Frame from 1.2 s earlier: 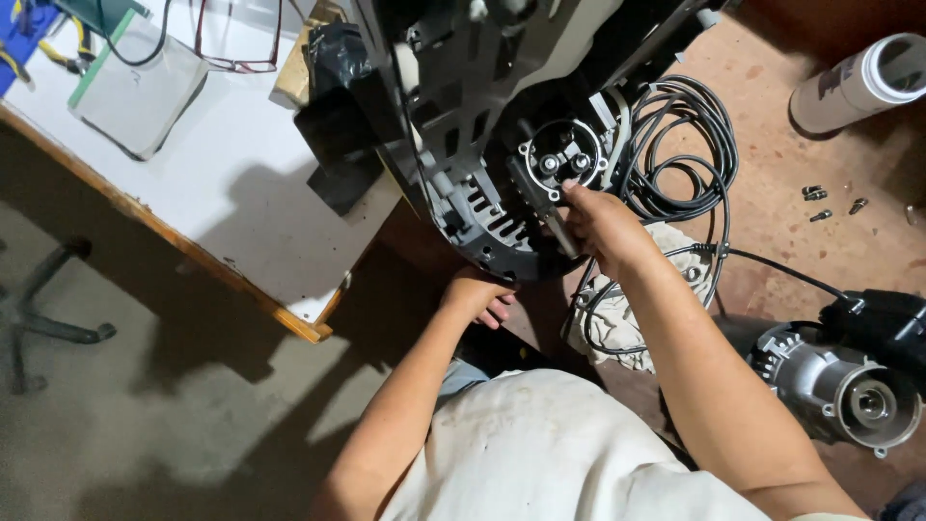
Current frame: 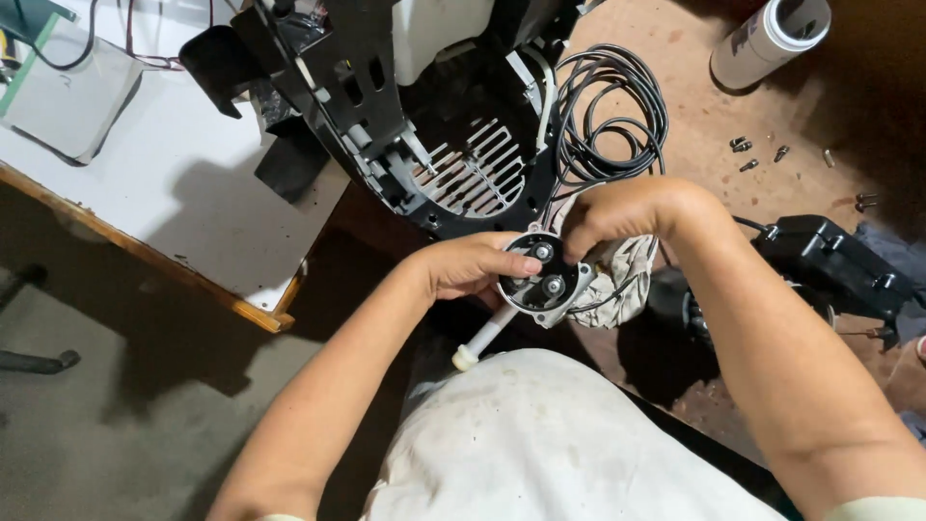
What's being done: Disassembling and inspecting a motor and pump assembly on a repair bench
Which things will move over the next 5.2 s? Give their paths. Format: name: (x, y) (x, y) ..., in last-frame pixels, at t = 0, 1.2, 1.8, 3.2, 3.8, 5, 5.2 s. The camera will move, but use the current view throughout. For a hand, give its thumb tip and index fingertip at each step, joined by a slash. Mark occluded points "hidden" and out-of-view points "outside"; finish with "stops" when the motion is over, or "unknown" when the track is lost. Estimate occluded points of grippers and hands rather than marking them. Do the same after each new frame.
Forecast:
round metal pump head with white tube: (540, 274) (470, 147) stops
left hand: (537, 268)/(551, 253) (473, 163)/(441, 180) (470, 173)/(436, 171) (589, 318)/(596, 306) (572, 300)/(576, 301) (575, 335)/(584, 295) (574, 334)/(585, 295)
right hand: (562, 270)/(565, 259) (496, 202)/(495, 184) (492, 187)/(493, 173) (639, 371)/(630, 353) (744, 347)/(757, 328) (729, 352)/(749, 332) (731, 348)/(747, 332)

